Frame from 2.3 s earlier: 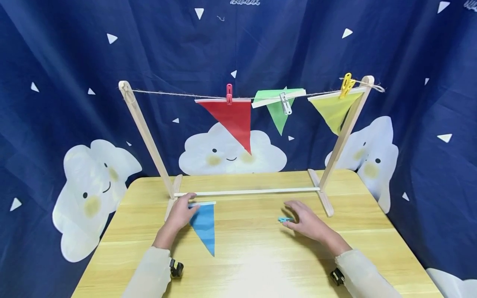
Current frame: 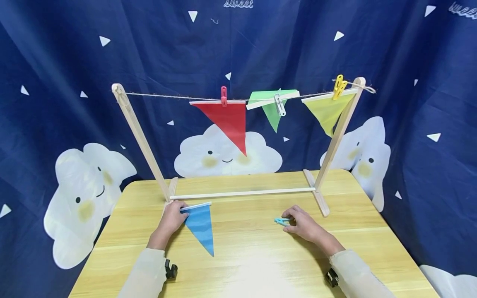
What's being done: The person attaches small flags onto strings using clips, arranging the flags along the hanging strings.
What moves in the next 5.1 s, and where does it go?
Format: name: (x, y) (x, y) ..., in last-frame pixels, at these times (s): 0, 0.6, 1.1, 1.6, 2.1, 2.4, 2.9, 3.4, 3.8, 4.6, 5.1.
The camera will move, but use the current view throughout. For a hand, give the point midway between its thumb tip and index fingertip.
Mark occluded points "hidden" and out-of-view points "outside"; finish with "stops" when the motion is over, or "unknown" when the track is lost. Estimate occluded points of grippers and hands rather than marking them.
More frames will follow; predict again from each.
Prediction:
blue triangular flag: (202, 223) (204, 222) (206, 221) (206, 222) (206, 220) (205, 219) (203, 217) (202, 211) (201, 203) (200, 189) (198, 180)
light blue clothespin: (282, 221) (282, 221) (282, 222) (284, 218) (284, 214) (283, 211) (281, 206) (276, 199) (271, 192) (262, 174) (253, 160)
left hand: (186, 213) (186, 215) (188, 213) (188, 210) (189, 207) (189, 206) (189, 202) (189, 198) (188, 193) (184, 181) (178, 170)
right hand: (283, 225) (284, 225) (284, 226) (285, 222) (285, 217) (283, 214) (281, 209) (278, 200) (274, 194) (264, 174) (255, 160)

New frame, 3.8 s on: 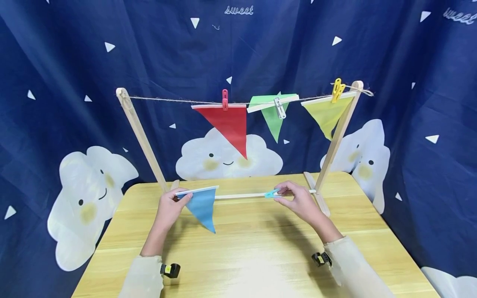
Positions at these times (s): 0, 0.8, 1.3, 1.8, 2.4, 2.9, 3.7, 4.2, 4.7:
blue triangular flag: (203, 205) (202, 191) (199, 182) (191, 173) (184, 157) (181, 149) (178, 137) (176, 131) (174, 127)
light blue clothespin: (272, 194) (263, 175) (254, 162) (247, 151) (237, 131) (226, 120) (207, 96) (191, 93) (186, 89)
left hand: (189, 195) (186, 183) (180, 172) (172, 161) (162, 147) (159, 135) (154, 116) (152, 109) (150, 104)
right hand: (275, 195) (265, 175) (256, 161) (247, 150) (239, 132) (228, 120) (205, 94) (186, 87) (179, 82)

